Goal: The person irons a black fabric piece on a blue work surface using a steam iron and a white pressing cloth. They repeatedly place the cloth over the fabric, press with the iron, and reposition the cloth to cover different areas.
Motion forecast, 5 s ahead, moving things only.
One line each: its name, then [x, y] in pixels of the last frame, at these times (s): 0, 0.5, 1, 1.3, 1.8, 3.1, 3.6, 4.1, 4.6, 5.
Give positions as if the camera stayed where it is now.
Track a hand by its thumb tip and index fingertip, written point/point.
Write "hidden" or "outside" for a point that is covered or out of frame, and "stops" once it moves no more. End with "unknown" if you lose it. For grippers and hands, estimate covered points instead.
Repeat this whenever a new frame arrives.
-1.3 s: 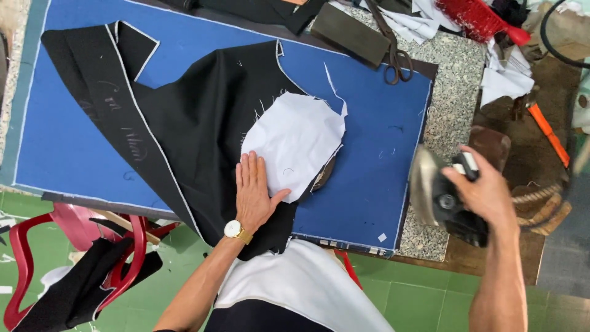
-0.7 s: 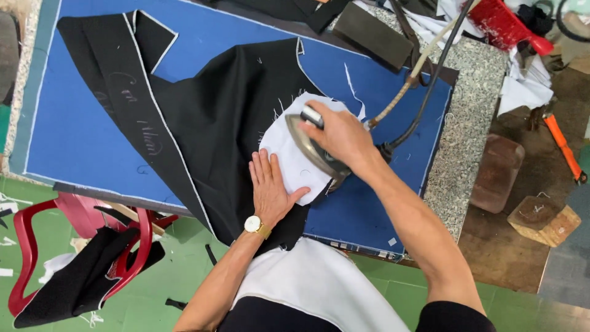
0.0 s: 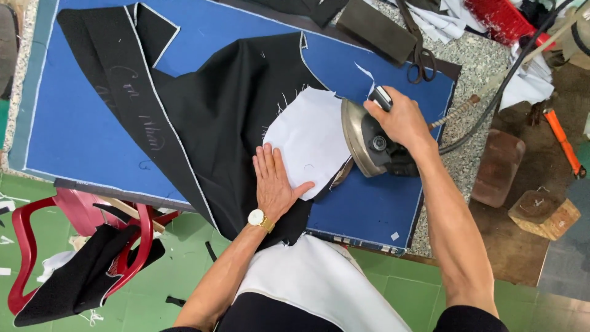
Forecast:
steam iron: [376, 140] [328, 168] [324, 153] [327, 165] [317, 181] [350, 135] [389, 164] [473, 207] [510, 177] [513, 171]
dark rectangular pressing block: [376, 31] [376, 31] [376, 31] [376, 31] [389, 24] [178, 136] [351, 132] [346, 133] [352, 108] [373, 52]
left hand: [315, 186]/[277, 150] [314, 189]/[275, 151] [271, 182]/[252, 158] [233, 117]/[216, 98] [353, 63]/[371, 20] [185, 146]/[164, 115] [343, 163]/[341, 136] [340, 156]/[339, 132] [345, 127]/[354, 102] [363, 68]/[384, 53]
right hand: [363, 106]/[374, 92] [307, 145]/[313, 121] [300, 133]/[302, 111] [288, 174]/[286, 151] [286, 206]/[279, 183] [309, 126]/[304, 108] [379, 141]/[383, 125] [486, 181]/[491, 180] [530, 149]/[533, 162] [534, 143]/[551, 145]

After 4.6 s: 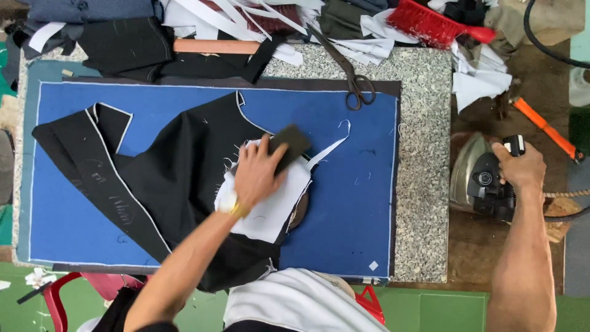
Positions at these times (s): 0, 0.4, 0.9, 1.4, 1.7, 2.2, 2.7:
white pressing cloth: [272, 198] [272, 198] [259, 181] [251, 169] hidden hidden hidden
dark rectangular pressing block: [278, 152] [299, 91] [293, 90] stops
left hand: [284, 168]/[285, 144] [298, 105]/[314, 87] [284, 209]/[270, 206] [233, 144]/[232, 144] [218, 130]/[200, 106] [246, 261]/[236, 246] [287, 238]/[263, 217]
right hand: [495, 145]/[504, 157] [496, 138]/[517, 136] [391, 322]/outside unknown

